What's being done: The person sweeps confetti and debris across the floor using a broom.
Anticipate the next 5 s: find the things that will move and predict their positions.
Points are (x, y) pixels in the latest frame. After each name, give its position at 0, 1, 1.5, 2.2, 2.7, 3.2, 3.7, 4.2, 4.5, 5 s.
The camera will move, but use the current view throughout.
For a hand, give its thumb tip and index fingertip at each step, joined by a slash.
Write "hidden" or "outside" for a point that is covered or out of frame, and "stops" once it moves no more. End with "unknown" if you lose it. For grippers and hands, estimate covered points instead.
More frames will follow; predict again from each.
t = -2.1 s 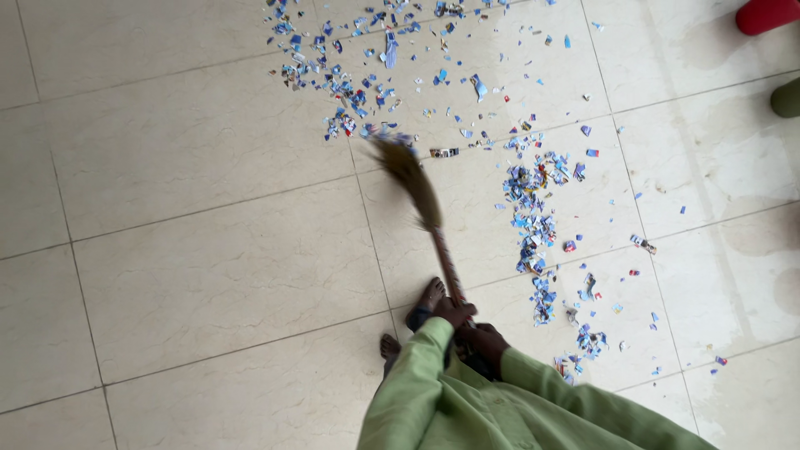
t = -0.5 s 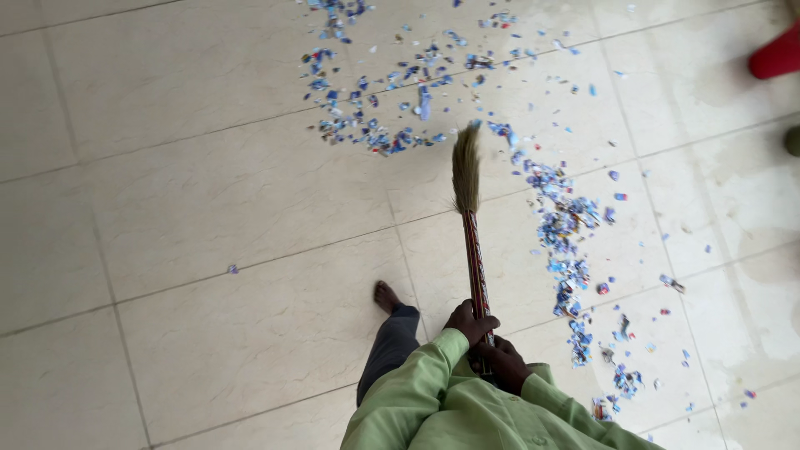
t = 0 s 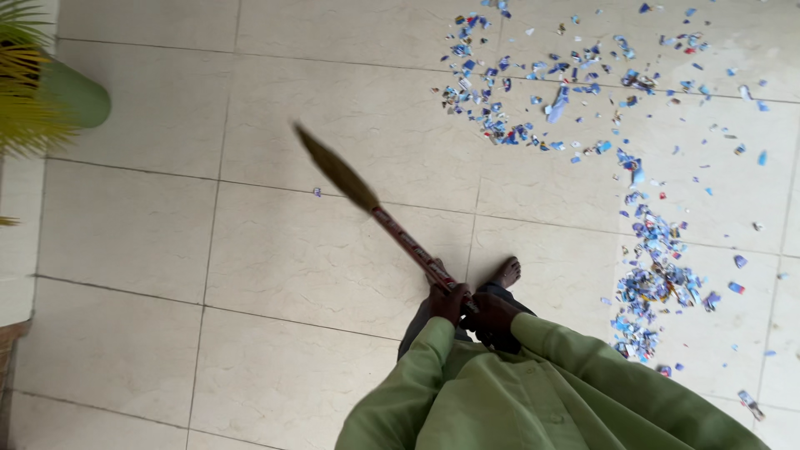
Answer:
grass broom with red handle: (381, 216) (594, 207) (494, 161) (595, 187) (486, 131) (550, 128) (470, 50) (524, 76) (573, 47) (445, 15)
left hand: (464, 284)/(453, 283) (588, 298)/(565, 289) (527, 252)/(510, 252) (593, 279)/(575, 271) (521, 215)/(508, 217) (541, 214)/(526, 213) (488, 146)/(475, 149) (532, 154)/(514, 161) (551, 141)/(533, 141) (478, 92)/(463, 104)
right hand: (463, 321)/(464, 316) (558, 312)/(551, 317) (520, 279)/(519, 284) (566, 294)/(562, 298) (508, 236)/(511, 245) (513, 227)/(509, 232) (465, 164)/(464, 170) (506, 156)/(501, 162) (523, 145)/(517, 152) (462, 108)/(463, 120)

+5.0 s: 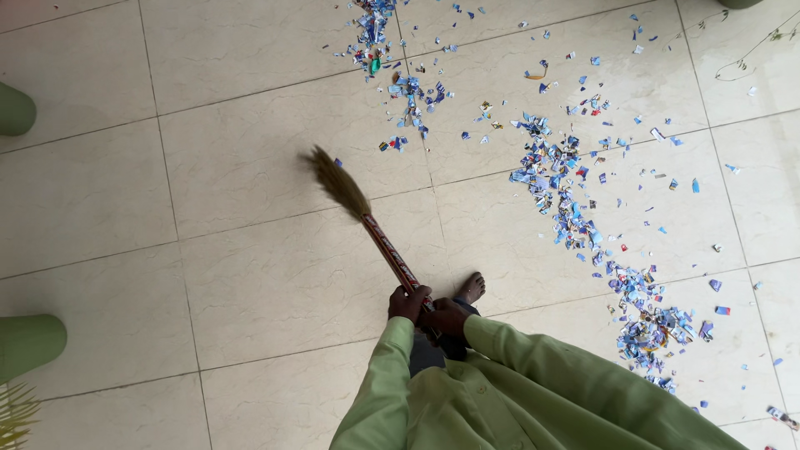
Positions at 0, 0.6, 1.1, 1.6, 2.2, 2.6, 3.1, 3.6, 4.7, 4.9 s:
grass broom with red handle: (372, 226) (491, 219) (405, 206) (525, 220) (383, 184) (441, 180) (361, 101) (352, 110) (336, 76) (399, 78)
left hand: (428, 289)/(417, 291) (510, 312)/(496, 305) (457, 283)/(444, 285) (533, 309)/(515, 304) (434, 256)/(424, 254) (468, 251)/(462, 247) (391, 191)/(387, 192) (393, 169)/(385, 178) (383, 136)/(376, 149) (422, 145)/(414, 153)
right hand: (419, 320)/(424, 326) (488, 332)/(484, 336) (446, 311)/(450, 316) (508, 325)/(501, 329) (421, 285)/(426, 290) (443, 275)/(442, 282) (370, 219)/(374, 224) (367, 187)/(369, 197) (367, 154)/(369, 162) (396, 157)/(395, 162)

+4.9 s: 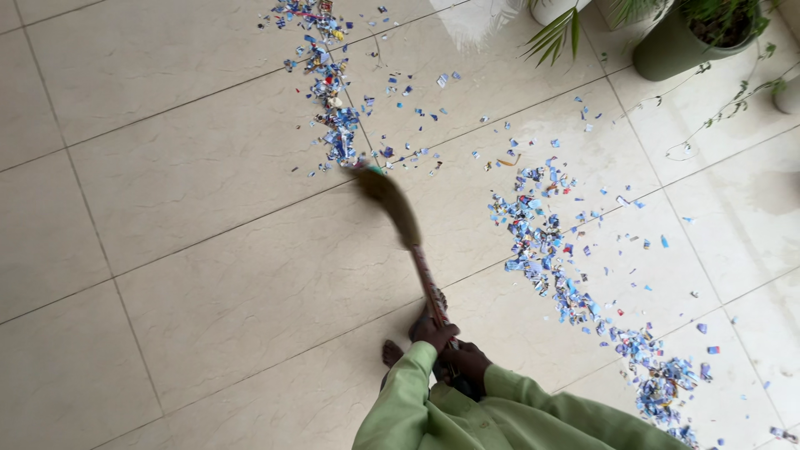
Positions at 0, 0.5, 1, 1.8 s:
grass broom with red handle: (418, 256) (426, 214) (351, 232) (329, 150)
left hand: (458, 327)/(446, 325) (453, 310)/(442, 301) (412, 284)/(402, 289) (379, 237)/(369, 235)
right hand: (441, 354)/(438, 356) (433, 337)/(434, 340) (400, 316)/(403, 321) (358, 264)/(366, 264)

